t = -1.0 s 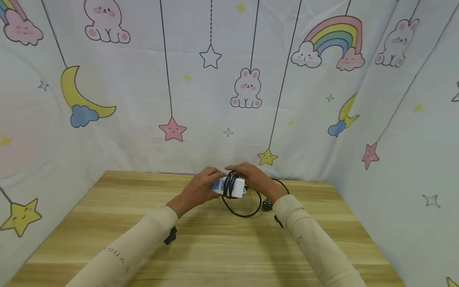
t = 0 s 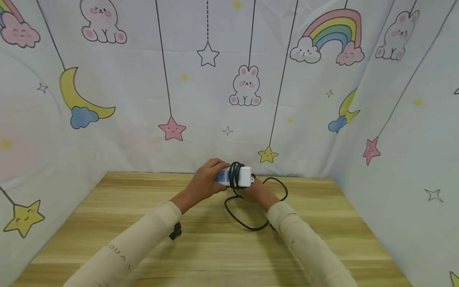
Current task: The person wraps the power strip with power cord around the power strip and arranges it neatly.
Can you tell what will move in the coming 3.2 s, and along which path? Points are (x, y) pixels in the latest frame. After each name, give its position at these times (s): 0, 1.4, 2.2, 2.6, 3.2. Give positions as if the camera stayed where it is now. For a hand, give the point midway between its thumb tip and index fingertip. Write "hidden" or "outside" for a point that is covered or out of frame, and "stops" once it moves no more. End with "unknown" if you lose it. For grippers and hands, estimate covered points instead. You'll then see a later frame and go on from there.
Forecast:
white and blue power strip with black cord: (234, 176) (224, 169) (222, 170) (224, 173) (224, 178)
left hand: (226, 176) (214, 170) (213, 172) (215, 174) (216, 178)

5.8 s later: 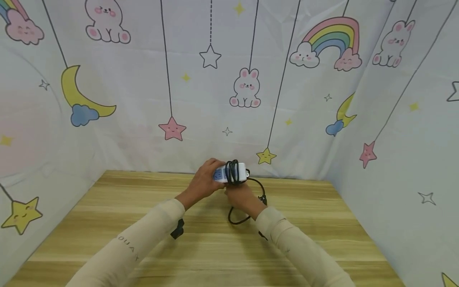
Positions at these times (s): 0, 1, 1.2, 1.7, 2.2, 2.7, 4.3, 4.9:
white and blue power strip with black cord: (230, 172) (227, 175) (227, 172) (228, 184) (226, 181) (228, 182) (229, 165) (228, 160)
left hand: (222, 174) (215, 176) (215, 173) (217, 179) (215, 178) (217, 180) (221, 168) (219, 163)
right hand: (224, 190) (223, 193) (224, 187) (227, 179) (224, 170) (225, 155) (225, 169) (218, 183)

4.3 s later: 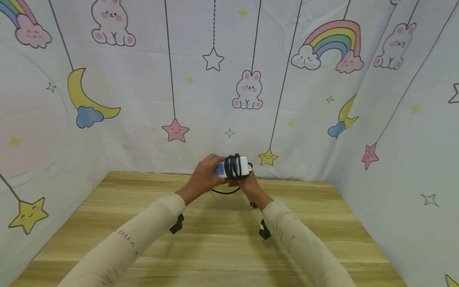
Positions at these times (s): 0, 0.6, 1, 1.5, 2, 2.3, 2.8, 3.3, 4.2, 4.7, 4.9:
white and blue power strip with black cord: (232, 167) (230, 161) (232, 159) (229, 155) (215, 150) (211, 153) (207, 157) (221, 177) (231, 166) (232, 155) (229, 154)
left hand: (224, 170) (222, 164) (225, 162) (220, 158) (206, 155) (202, 157) (198, 161) (212, 175) (222, 165) (223, 156) (221, 155)
right hand: (227, 170) (220, 184) (208, 195) (209, 197) (215, 198) (217, 199) (218, 182) (222, 166) (228, 148) unknown

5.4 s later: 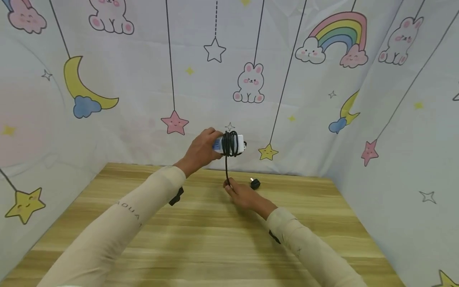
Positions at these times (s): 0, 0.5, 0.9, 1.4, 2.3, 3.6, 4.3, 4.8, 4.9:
white and blue power strip with black cord: (229, 144) (222, 150) (226, 165) (231, 174) (222, 184) stops
left hand: (219, 146) (213, 152) (219, 165) (223, 174) (216, 182) stops
right hand: (221, 186) (229, 185) (227, 169) (228, 160) (222, 168) (221, 170) stops

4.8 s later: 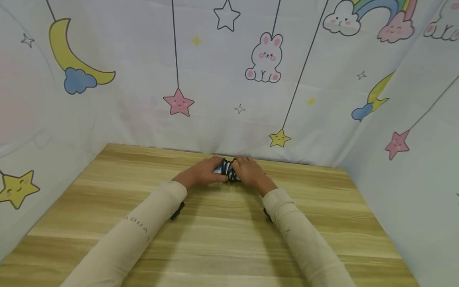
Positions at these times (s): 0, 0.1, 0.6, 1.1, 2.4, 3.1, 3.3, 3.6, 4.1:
right hand: (231, 160) (231, 160) (231, 159) (232, 154) (229, 158) (231, 158) (231, 158) (243, 160) (237, 167)

